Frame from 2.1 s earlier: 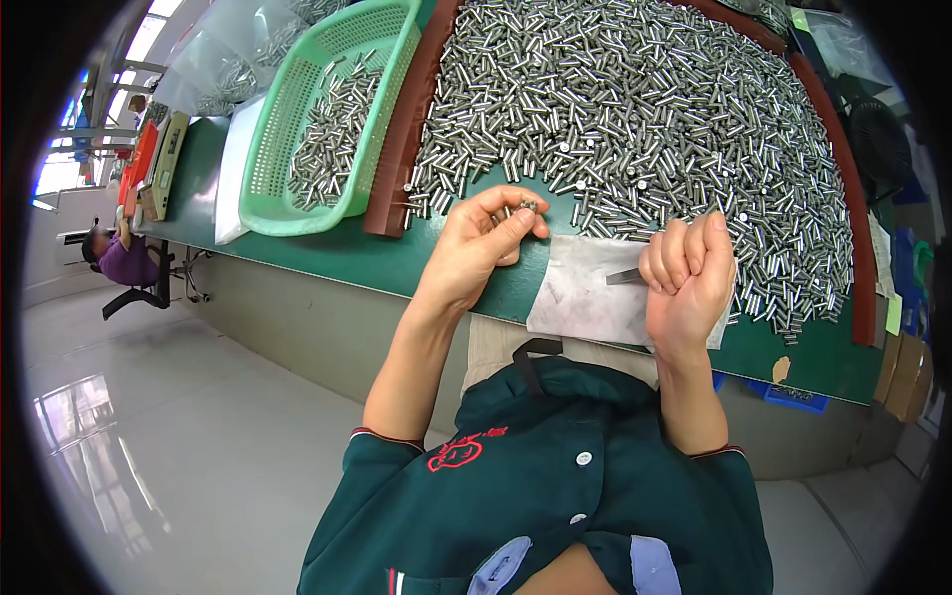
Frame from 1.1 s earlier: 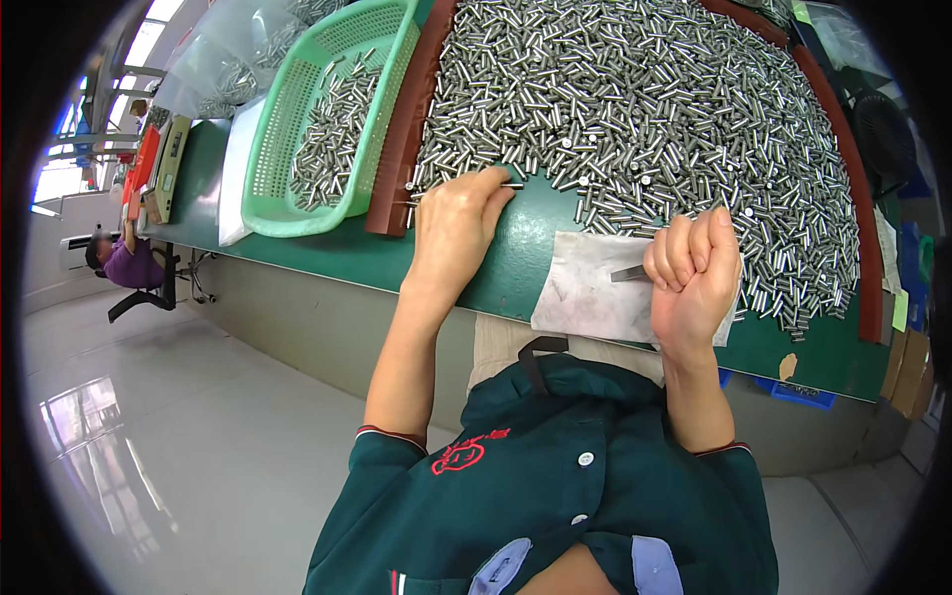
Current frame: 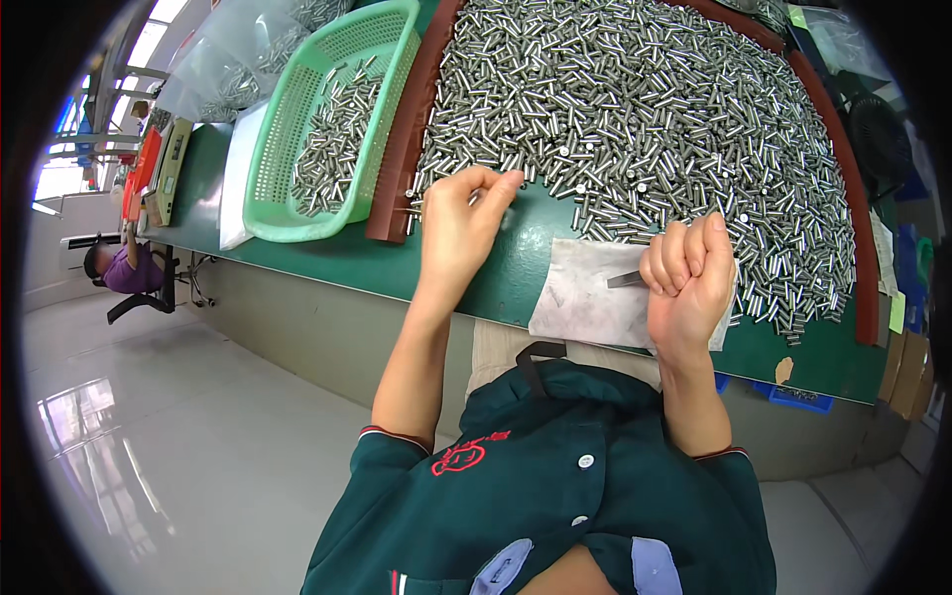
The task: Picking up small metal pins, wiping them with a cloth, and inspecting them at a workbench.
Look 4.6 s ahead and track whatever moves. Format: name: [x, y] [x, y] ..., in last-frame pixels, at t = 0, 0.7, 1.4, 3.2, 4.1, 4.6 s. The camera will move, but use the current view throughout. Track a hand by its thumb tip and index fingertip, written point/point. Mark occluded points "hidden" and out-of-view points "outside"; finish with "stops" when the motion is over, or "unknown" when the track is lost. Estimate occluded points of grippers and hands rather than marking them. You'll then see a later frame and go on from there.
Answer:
handful of small metal pins: [478, 195] [503, 209] [481, 224] [528, 209] hidden hidden
left hand: [518, 179]/[500, 200] [499, 203]/[505, 202] [471, 183]/[505, 197] [524, 204]/[539, 205] [355, 163]/[347, 157] [451, 221]/[443, 214]

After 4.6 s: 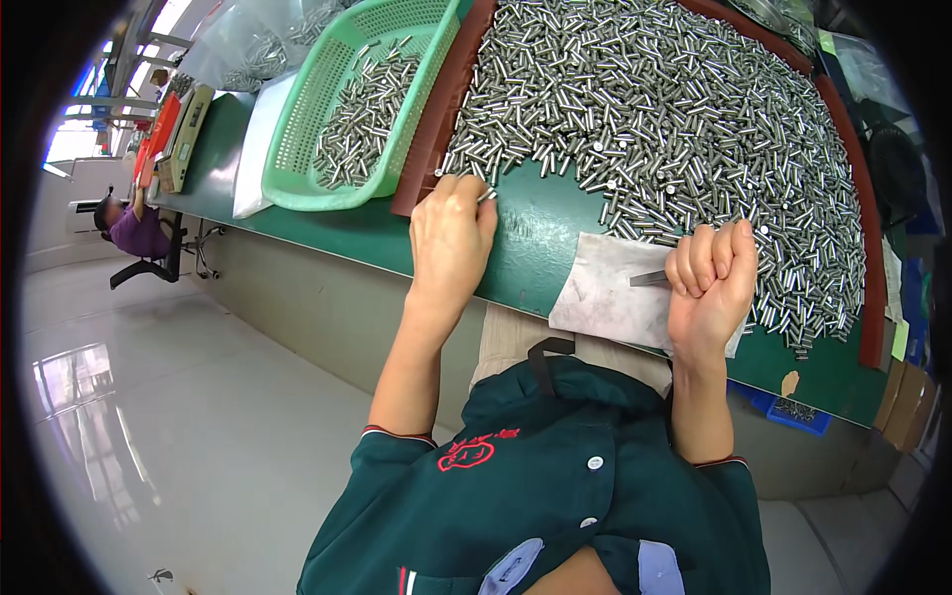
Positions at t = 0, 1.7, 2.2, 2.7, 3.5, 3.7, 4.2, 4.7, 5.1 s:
pair of small metal pins: [486, 195] [559, 216] [558, 217] [557, 210] [544, 199] [584, 247] [615, 276] stops
left hand: [477, 205]/[471, 198] [558, 226]/[561, 212] [557, 225]/[562, 213] [555, 216]/[560, 208] [532, 192]/[556, 192] [578, 254]/[581, 247] [606, 281]/[607, 274] stops

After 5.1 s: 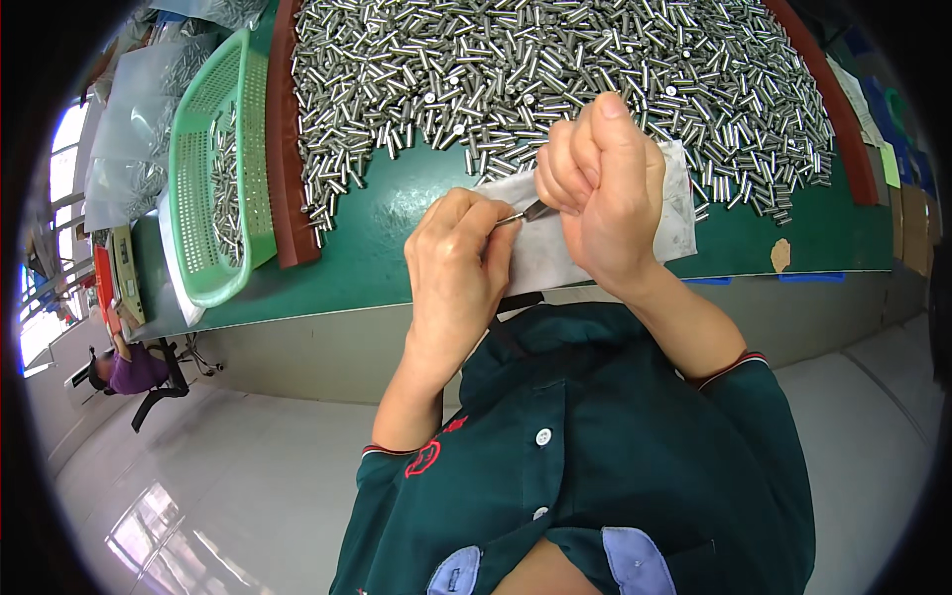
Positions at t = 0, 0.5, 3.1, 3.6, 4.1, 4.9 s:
handful of small metal pins: hidden hidden hidden [373, 171] [380, 159] [445, 184]
left hand: [500, 225]/[495, 214] [498, 223]/[496, 215] [379, 163]/[377, 163] [354, 174]/[361, 169] [371, 174]/[378, 154] [431, 182]/[447, 179]
right hand: [606, 98]/[597, 177] [575, 93]/[570, 172] [604, 96]/[603, 167] unknown

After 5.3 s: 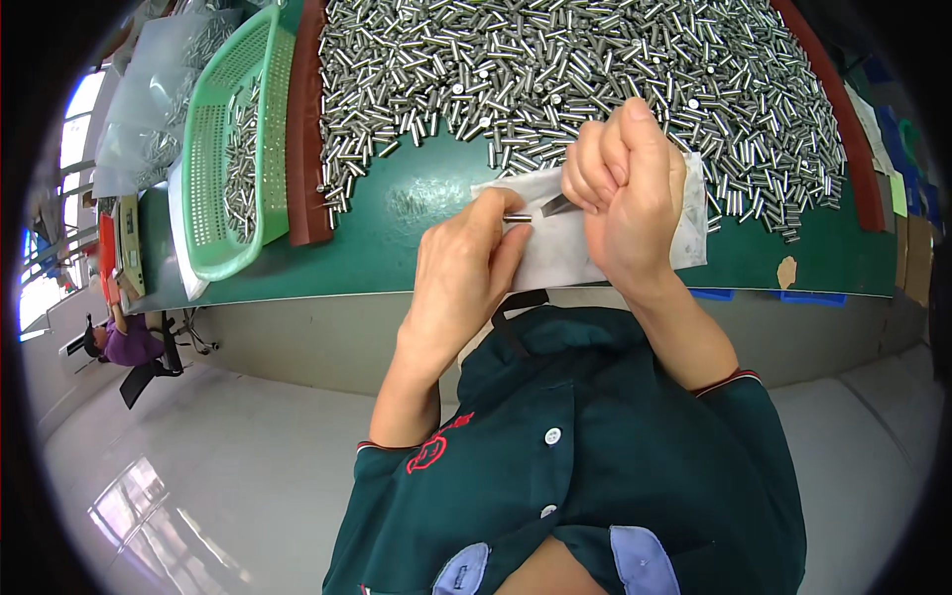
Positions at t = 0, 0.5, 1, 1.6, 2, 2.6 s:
flat metal scraper blade: [558, 205] [555, 210] [549, 216] [541, 223] [552, 200] [546, 202]
handful of small metal pins: [516, 219] [527, 219] [525, 220] [529, 220] [482, 202] [437, 209]
left hand: [520, 228]/[510, 216] [516, 224]/[507, 230] [515, 225]/[507, 231] [517, 225]/[508, 230] [481, 208]/[480, 201] [419, 183]/[448, 180]

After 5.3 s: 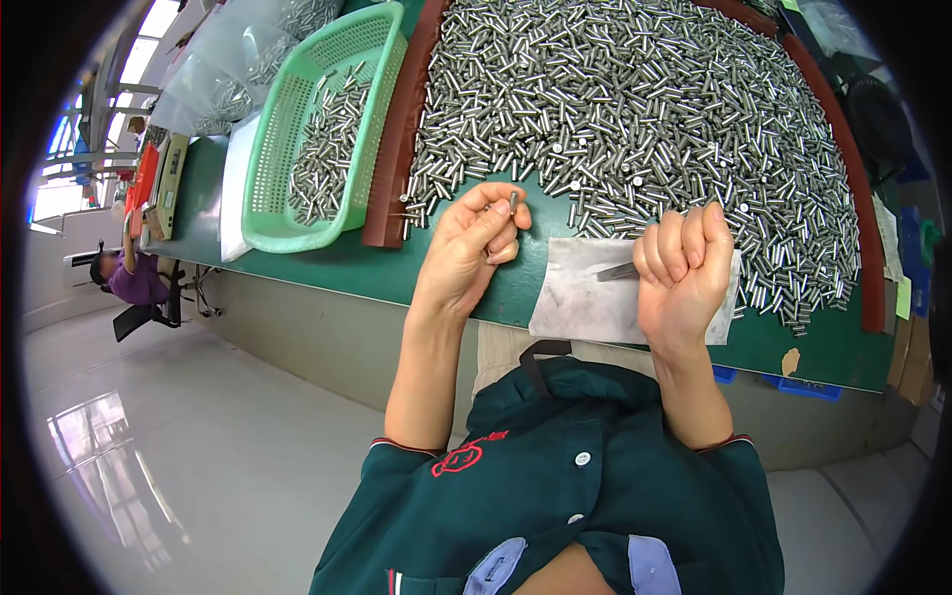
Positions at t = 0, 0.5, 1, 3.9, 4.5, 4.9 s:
handful of small metal pins: [512, 204] hidden hidden [521, 215] [523, 222] [587, 288]
single small metal pin: hidden hidden hidden [550, 208] [548, 217] [593, 299]
left hand: [501, 202]/[517, 196] [485, 179]/[457, 184] [481, 168]/[453, 181] [546, 219]/[543, 206] [540, 229]/[547, 217] [573, 288]/[579, 280]

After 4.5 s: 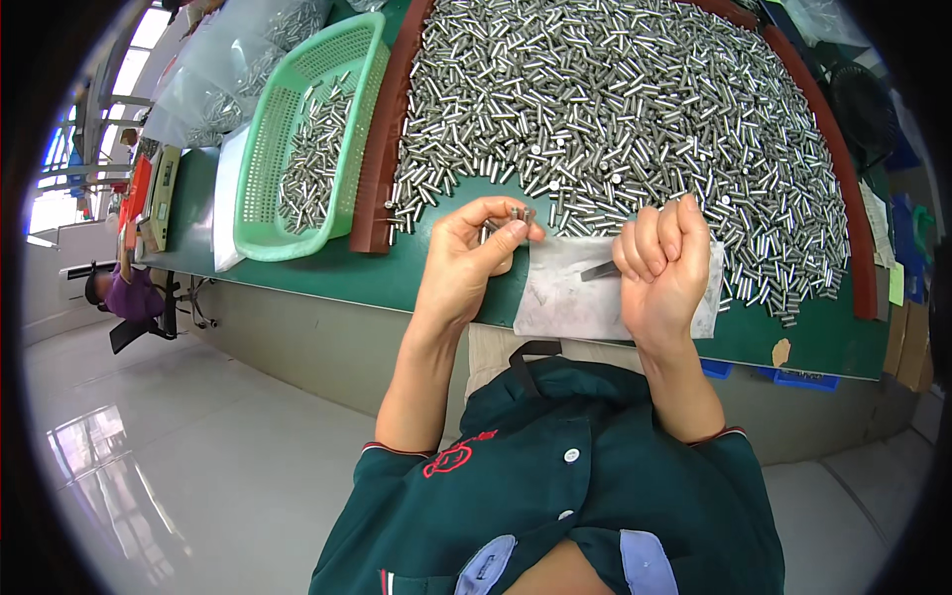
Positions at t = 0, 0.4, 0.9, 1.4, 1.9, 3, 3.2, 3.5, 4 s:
handful of small metal pins: [503, 222] [569, 285] [559, 277] [552, 279] [555, 279] [515, 263] hidden hidden hidden
single small metal pin: [527, 216] [576, 295] [575, 295] [575, 295] [575, 295] [575, 295] [572, 293] [530, 264] hidden
left hand: [520, 228]/[527, 216] [555, 285]/[561, 277] [561, 280]/[553, 274] [559, 278]/[549, 276] [560, 278]/[553, 279] [550, 259]/[548, 258] [565, 301]/[557, 290] [523, 261]/[532, 272] [246, 166]/[247, 149]
right hand: [689, 199]/[673, 256] [695, 195]/[676, 250] [692, 200]/[674, 257] [688, 201]/[670, 257] [665, 208]/[644, 267] [667, 197]/[649, 254] [666, 193]/[646, 252] [669, 202]/[655, 261] [672, 195]/[657, 254]

